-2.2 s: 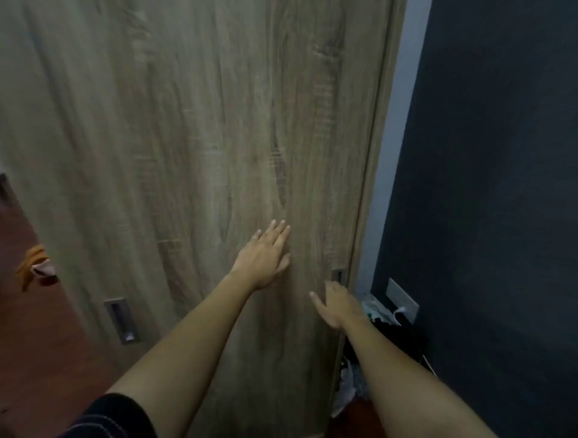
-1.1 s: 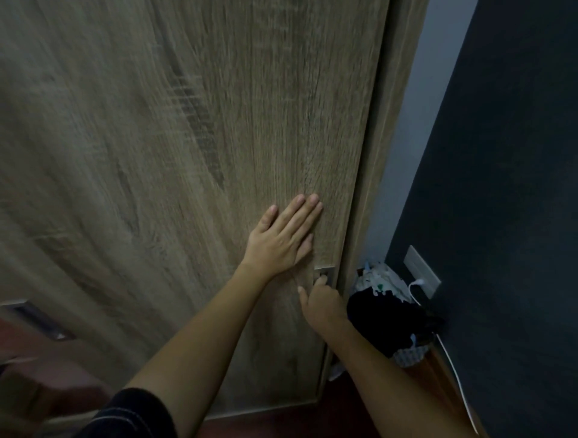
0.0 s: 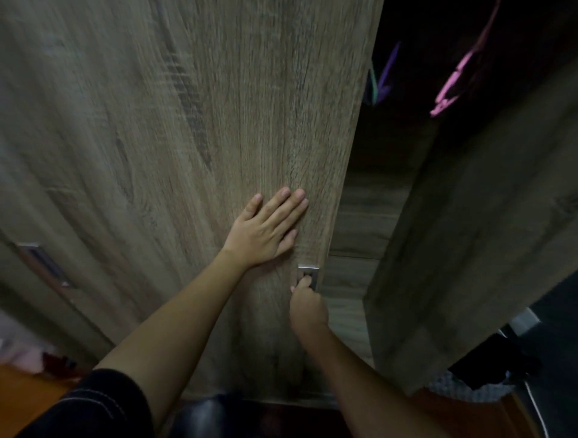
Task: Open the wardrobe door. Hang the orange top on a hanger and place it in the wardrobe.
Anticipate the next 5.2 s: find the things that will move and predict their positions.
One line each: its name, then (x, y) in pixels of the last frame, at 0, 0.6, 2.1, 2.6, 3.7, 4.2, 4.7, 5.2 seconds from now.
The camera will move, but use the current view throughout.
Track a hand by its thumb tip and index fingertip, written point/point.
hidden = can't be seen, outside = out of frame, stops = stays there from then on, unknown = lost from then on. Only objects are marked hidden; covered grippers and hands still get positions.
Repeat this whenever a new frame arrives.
wooden sliding wardrobe door: (176, 172) (73, 169) outside stops
orange T-shirt: (27, 397) (27, 397) (27, 397) outside outside (278, 386) (383, 326) (424, 354)
left hand: (296, 226)/(305, 196) (213, 220)/(212, 189) outside outside outside (198, 231)/(178, 245) (304, 217)/(302, 216) (379, 213)/(352, 182)
right hand: (295, 283)/(305, 279) (234, 278)/(238, 274) (67, 338)/(66, 338) outside (12, 298)/outside (288, 182)/(272, 174) (362, 187)/(350, 175) (404, 142)/(390, 151)

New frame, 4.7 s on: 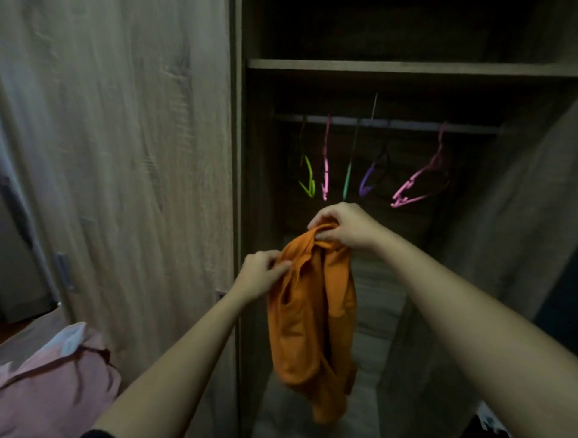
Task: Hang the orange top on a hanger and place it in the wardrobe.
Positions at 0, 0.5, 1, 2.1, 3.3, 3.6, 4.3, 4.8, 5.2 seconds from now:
orange T-shirt: (314, 321) (335, 341) (330, 341) (308, 331) (358, 263) (346, 295) (316, 327) (282, 332) (311, 378)
lime green hanger: (307, 172) (307, 172) (307, 172) (307, 172) (304, 155) (305, 182) (226, 277) (238, 268) (267, 265)
left hand: (286, 257)/(287, 259) (329, 258)/(317, 239) (261, 258)/(265, 250) (274, 221)/(279, 220) (304, 147)/(304, 152) (292, 194)/(289, 196) (175, 290)/(186, 288) (195, 285)/(204, 284) (254, 327)/(253, 304)
right hand: (316, 240)/(310, 232) (338, 216)/(334, 221) (352, 248)/(344, 228) (356, 249)/(350, 231) (365, 212)/(349, 186) (350, 232)/(338, 205) (331, 251)/(337, 228) (262, 246)/(255, 224) (284, 237)/(299, 242)

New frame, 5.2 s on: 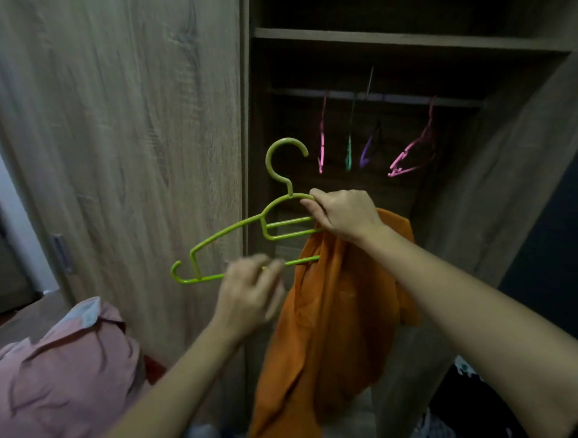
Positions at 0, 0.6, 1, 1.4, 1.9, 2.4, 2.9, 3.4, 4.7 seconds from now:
orange T-shirt: (334, 321) (355, 321) (346, 334) (324, 337) (295, 312) (305, 299) (256, 289) (272, 240) (286, 260)
lime green hanger: (289, 226) (344, 209) (348, 246) (346, 229) (319, 208) (324, 194) (298, 172) (305, 105) (302, 115)
left hand: (282, 279)/(279, 260) (286, 299)/(285, 299) (295, 259)/(288, 251) (293, 233)/(294, 237) (263, 207)/(266, 210) (254, 199)/(244, 211) (255, 188)/(245, 197) (301, 157)/(298, 129) (252, 206)/(245, 185)
right hand: (305, 199)/(315, 205) (366, 186)/(368, 186) (364, 225)/(370, 227) (364, 212)/(366, 214) (383, 216)/(379, 227) (382, 189)/(375, 202) (274, 180)/(268, 188) (285, 119)/(289, 119) (261, 173)/(255, 166)

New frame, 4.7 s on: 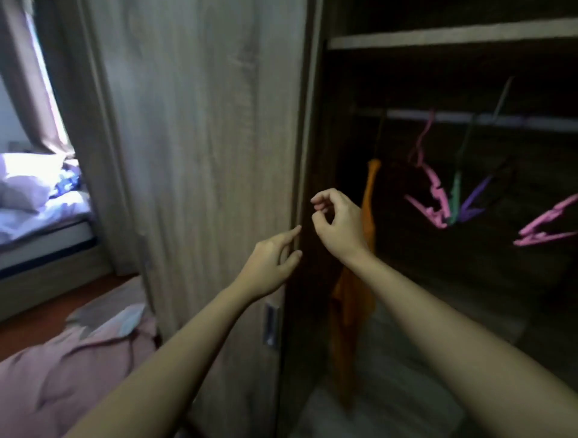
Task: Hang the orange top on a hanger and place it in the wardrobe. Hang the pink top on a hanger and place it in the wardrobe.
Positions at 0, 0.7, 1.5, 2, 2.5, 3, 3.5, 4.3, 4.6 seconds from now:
pink polo shirt: (72, 375) (72, 375) outside outside (245, 393) (331, 382) (385, 423) (492, 400) (513, 370)
pink plastic hanger: (431, 185) (431, 185) (431, 185) (431, 185) (431, 185) (431, 185) (431, 185) (431, 185) (438, 175)
left hand: (300, 252)/(299, 224) (40, 372)/(41, 358) (31, 317)/(46, 289) (128, 290)/(142, 273) (212, 244)/(208, 232) (294, 240)/(303, 207) (328, 259)/(340, 258) (453, 187)/(435, 179) (451, 172)/(420, 172)
right hand: (318, 212)/(312, 203) (141, 304)/(142, 295) (105, 282)/(98, 278) (156, 220)/(146, 215) (346, 223)/(330, 217) (494, 297)/(458, 281) (534, 363)/(507, 341) (555, 273)/(517, 259) outside/(550, 245)

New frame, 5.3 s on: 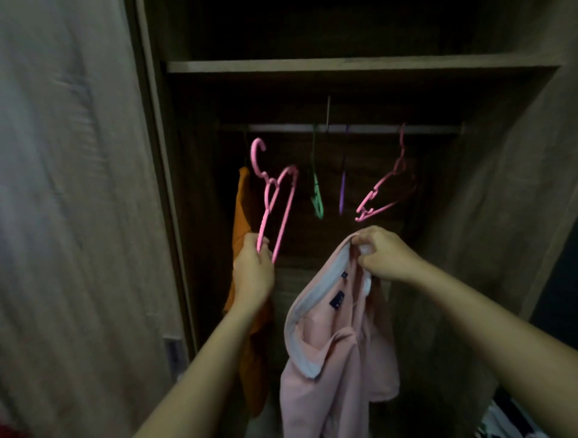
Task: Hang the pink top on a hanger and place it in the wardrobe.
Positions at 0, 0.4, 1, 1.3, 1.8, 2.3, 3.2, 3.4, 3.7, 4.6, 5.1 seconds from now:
pink polo shirt: (336, 352) (331, 379) (308, 396) (329, 409) (400, 430) (423, 434) outside (360, 437) (361, 437) (340, 426) (319, 395)
pink plastic hanger: (273, 203) (239, 269) (281, 292) (286, 274) (325, 260) (372, 274) (422, 328) (417, 326) (388, 317) (361, 278) (309, 235)
left hand: (263, 244)/(267, 245) (189, 319)/(193, 304) (231, 328)/(235, 308) (232, 304)/(223, 280) (321, 364)/(304, 329) (339, 360)/(345, 360) (258, 324)/(273, 319) (251, 308)/(261, 299) (254, 297)/(262, 296) (283, 288)/(286, 282) (233, 244)/(246, 242)
right hand: (362, 254)/(351, 235) (354, 271)/(341, 264) (294, 275)/(294, 260) (294, 252)/(321, 260) (343, 239)/(367, 254) (397, 249)/(412, 265) (447, 333)/(424, 319) (439, 329)/(422, 318) (404, 318)/(403, 307) (414, 272)/(417, 267) (463, 274)/(448, 261)

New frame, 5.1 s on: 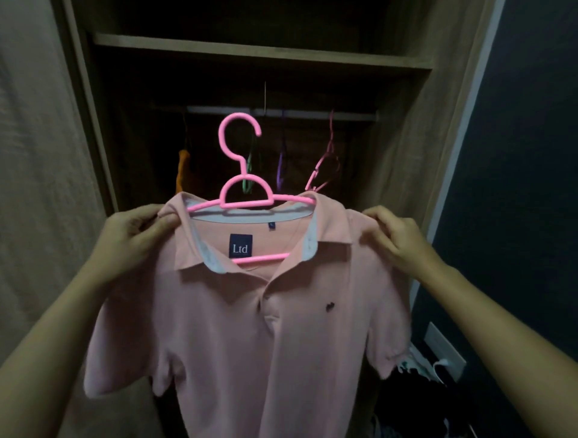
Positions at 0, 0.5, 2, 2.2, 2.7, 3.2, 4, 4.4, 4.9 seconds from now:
pink polo shirt: (262, 330) (267, 328) (279, 320) (283, 317) (270, 321) (228, 349) (220, 264) (238, 235) (238, 247)
pink plastic hanger: (247, 202) (243, 210) (302, 194) (296, 196) (276, 201) (240, 216) (221, 149) (224, 127) (223, 146)
left hand: (176, 215)/(189, 210) (171, 225)/(183, 207) (159, 243)/(161, 242) (182, 250)/(179, 223) (217, 218)/(218, 213) (172, 269)/(183, 256) (220, 171)/(221, 179) (229, 142)/(227, 145) (233, 170)/(219, 166)
right hand: (364, 224)/(357, 219) (389, 203)/(378, 217) (359, 202)/(362, 209) (354, 204)/(357, 203) (336, 222)/(334, 200) (283, 208)/(278, 205) (248, 177)/(257, 147) (257, 172)/(262, 147) (258, 177)/(263, 153)

